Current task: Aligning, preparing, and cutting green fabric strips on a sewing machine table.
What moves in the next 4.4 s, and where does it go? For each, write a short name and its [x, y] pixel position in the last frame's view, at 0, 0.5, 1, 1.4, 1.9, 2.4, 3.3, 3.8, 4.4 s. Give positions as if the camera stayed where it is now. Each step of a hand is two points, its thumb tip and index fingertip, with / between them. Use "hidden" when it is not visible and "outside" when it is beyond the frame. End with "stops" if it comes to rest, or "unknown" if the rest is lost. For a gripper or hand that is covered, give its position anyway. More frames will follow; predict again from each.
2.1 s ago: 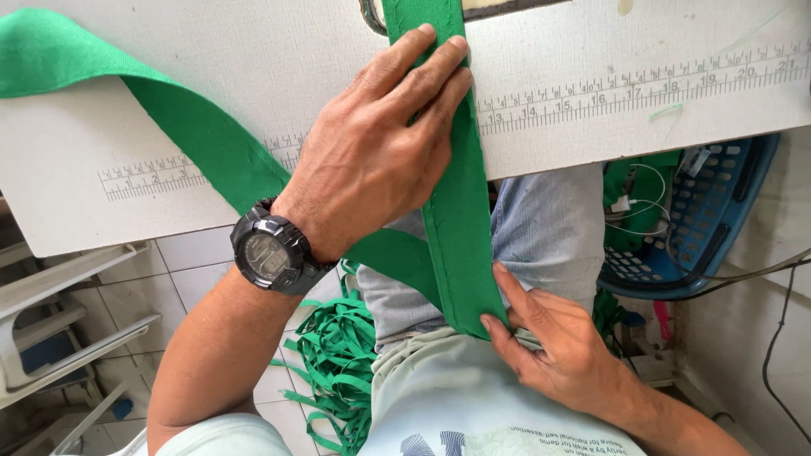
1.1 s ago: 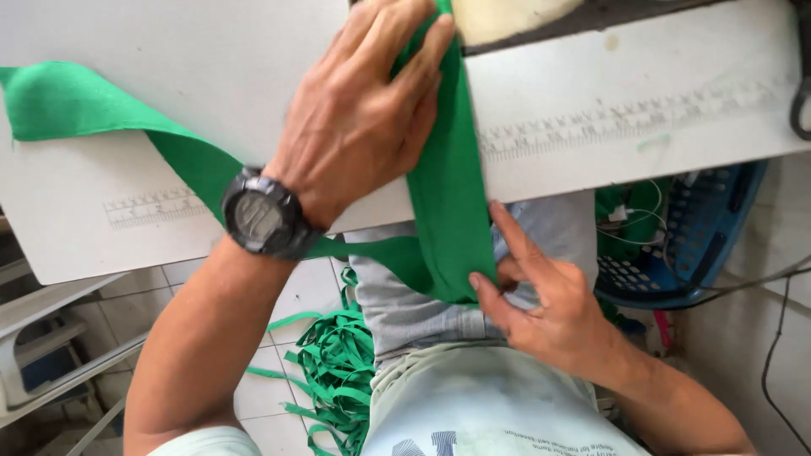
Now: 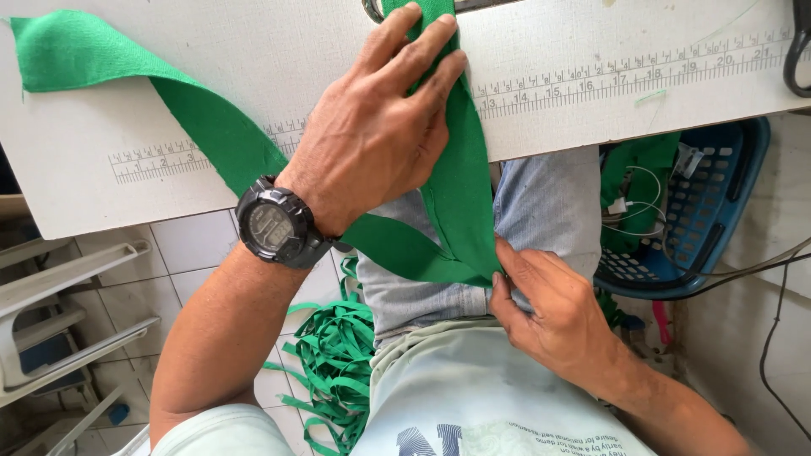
long green fabric strip: [461, 215] [458, 214] [458, 213] [457, 208] [460, 207] [453, 150] [469, 132] [473, 195] [457, 211]
left hand: [441, 101]/[460, 56] [418, 70]/[473, 13] [432, 56]/[460, 20] [447, 94]/[460, 46] [450, 108]/[460, 61] [433, 10]/outside [490, 339]/[505, 314] [433, 109]/[449, 81] [445, 122]/[466, 57]
right hand: [497, 274]/[492, 244] [505, 287]/[495, 250] [506, 284]/[496, 245] [504, 282]/[494, 243] [499, 284]/[493, 240] [497, 219]/[491, 162] [480, 197]/[496, 173] [511, 290]/[532, 233] [489, 307]/[498, 261]

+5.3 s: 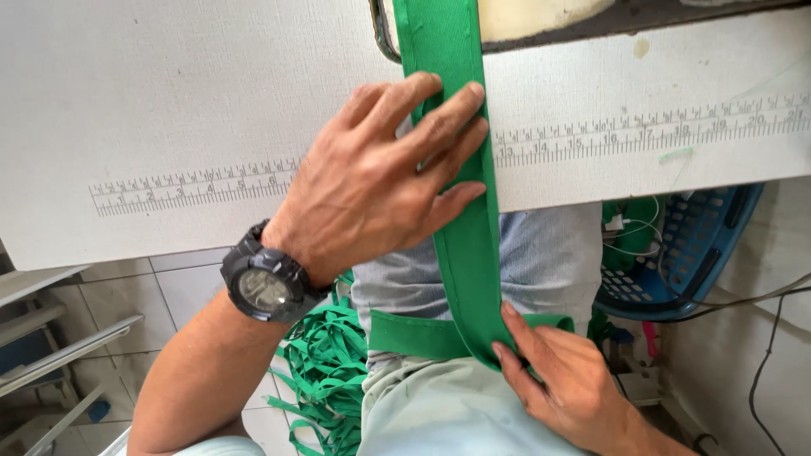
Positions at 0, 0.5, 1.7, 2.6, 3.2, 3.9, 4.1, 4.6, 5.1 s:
long green fabric strip: [469, 247] [468, 211] [469, 270] [467, 227] [459, 194] [468, 257] [469, 252] [470, 250] [470, 245]
left hand: [488, 184]/[480, 125] [481, 133]/[473, 61] [467, 178]/[492, 131] [460, 143]/[482, 89] [447, 61]/[484, 27] [450, 149]/[482, 120] [452, 149]/[477, 126] [459, 162]/[485, 131] [475, 177]/[483, 135]
right hand: [496, 351]/[509, 304] [503, 315]/[512, 267] [493, 364]/[507, 309] [493, 340]/[503, 287] [477, 282]/[500, 213] [501, 344]/[507, 307] [503, 336]/[506, 303] [501, 341]/[509, 302] [503, 347]/[512, 310]

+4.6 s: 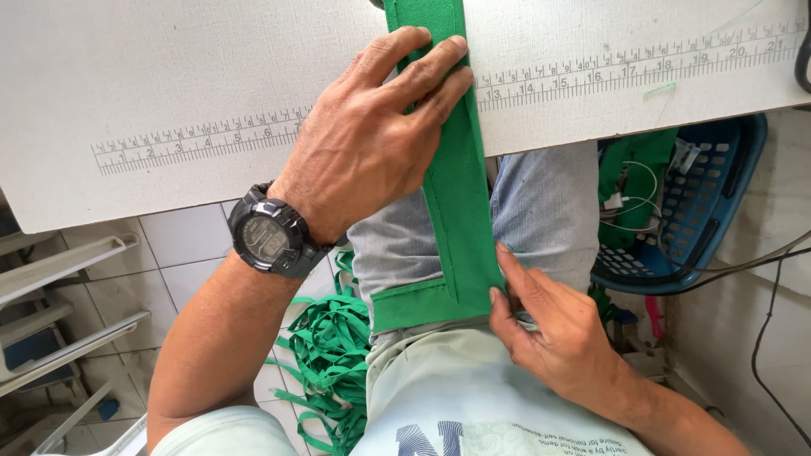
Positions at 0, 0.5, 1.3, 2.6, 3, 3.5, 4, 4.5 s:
long green fabric strip: [459, 196] [460, 194] [450, 121] [459, 178] [458, 150] [443, 99] [456, 162] [452, 164]
left hand: [444, 103]/[467, 71] [460, 120]/[466, 77] unknown
right hand: [494, 293]/[500, 249] [497, 301]/[504, 258] [483, 203]/[495, 150] [488, 289]/[495, 245] [489, 271]/[492, 223] [475, 200]/[482, 140] [475, 248]/[479, 252] [480, 266]/[478, 254]

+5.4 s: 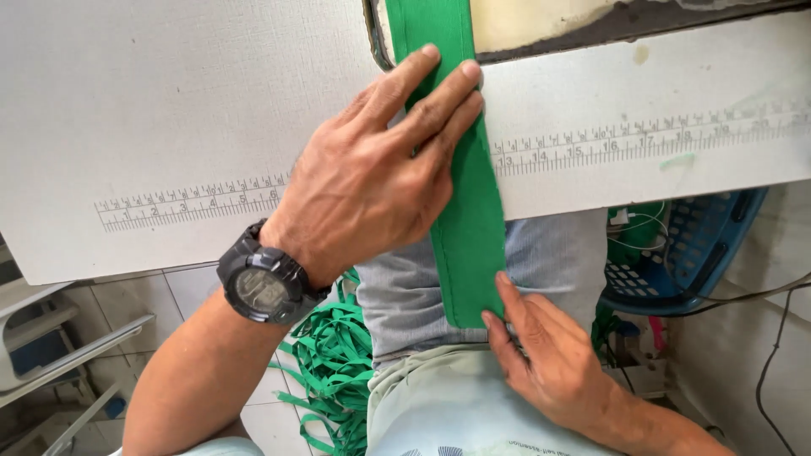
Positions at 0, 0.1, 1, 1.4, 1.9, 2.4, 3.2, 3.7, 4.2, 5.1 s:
long green fabric strip: [469, 190] [468, 172] [461, 229] [469, 227] [471, 217] [469, 220] [456, 155] [459, 188] [462, 192] [459, 135]
left hand: [456, 155]/[481, 96] [453, 134]/[479, 71] [450, 168]/[502, 127] [452, 166]/[488, 130] [479, 155]/[479, 128] [466, 166]/[485, 134] [452, 84]/[476, 50] [440, 152]/[508, 100] [440, 168]/[480, 113] [435, 109]/[473, 53]
right hand: [485, 319]/[501, 280] [486, 304]/[503, 263] [474, 350]/[486, 303] [480, 341]/[495, 305] [483, 338]/[497, 301] [484, 342]/[496, 303] [483, 294]/[494, 246] [477, 297]/[486, 255] [481, 290]/[490, 252] [485, 259]/[489, 224]

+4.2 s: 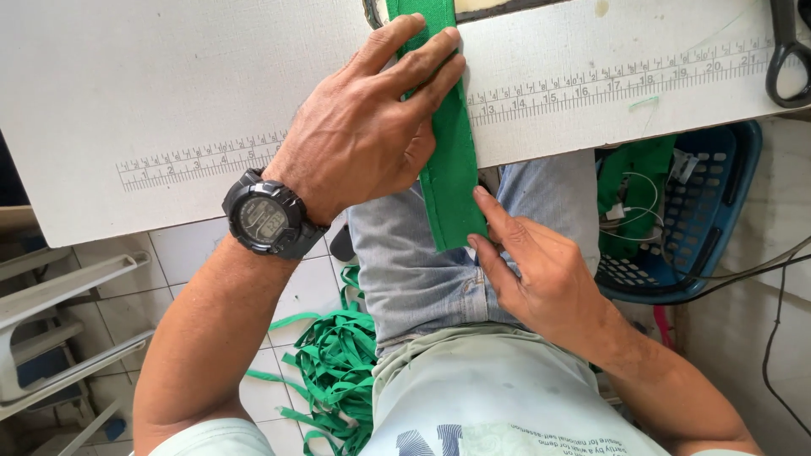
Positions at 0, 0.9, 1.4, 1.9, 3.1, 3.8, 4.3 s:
long green fabric strip: [451, 139] [446, 87] [443, 88] [450, 103] [433, 39] [429, 21] outside
left hand: [430, 116]/[464, 60] [424, 62]/[455, 8] [420, 45]/outside [431, 78]/[460, 32] outside [441, 53]/[456, 18] outside
right hand: [474, 241]/[479, 195] [476, 205]/[478, 171] [466, 144]/[466, 127] [474, 146]/[469, 122] [451, 57]/[471, 87] [447, 80]/[458, 57] [441, 18]/[461, 10]

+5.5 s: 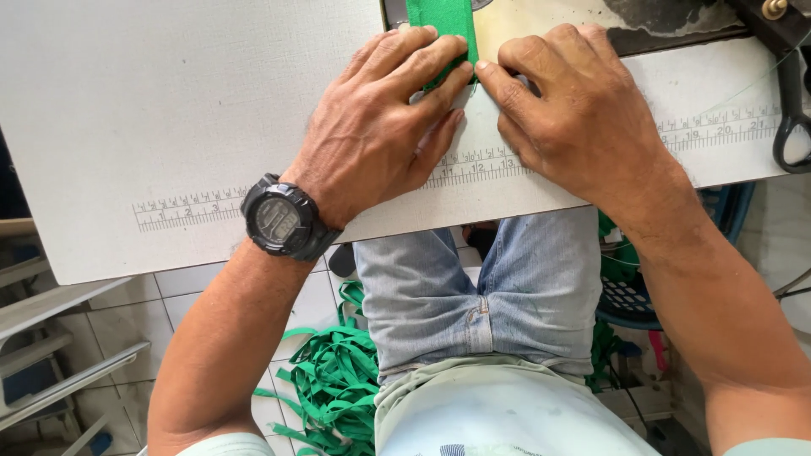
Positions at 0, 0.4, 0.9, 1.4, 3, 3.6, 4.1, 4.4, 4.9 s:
long green fabric strip: [446, 32] [448, 33] [446, 28] [446, 8] outside outside hidden hidden hidden
left hand: [460, 105]/[475, 62] [461, 117]/[469, 74] [456, 118]/[464, 65] [469, 125]/[468, 60] outside outside [504, 266]/[509, 245] [658, 301]/[635, 272] [671, 183]/[766, 176]
right hand: [500, 79]/[487, 58] [504, 79]/[485, 58] [498, 79]/[485, 62] [502, 81]/[481, 57] [514, 200]/[508, 164] [630, 286]/[635, 264] [592, 261]/[601, 278] [602, 260]/[611, 274] [656, 228]/[656, 236]

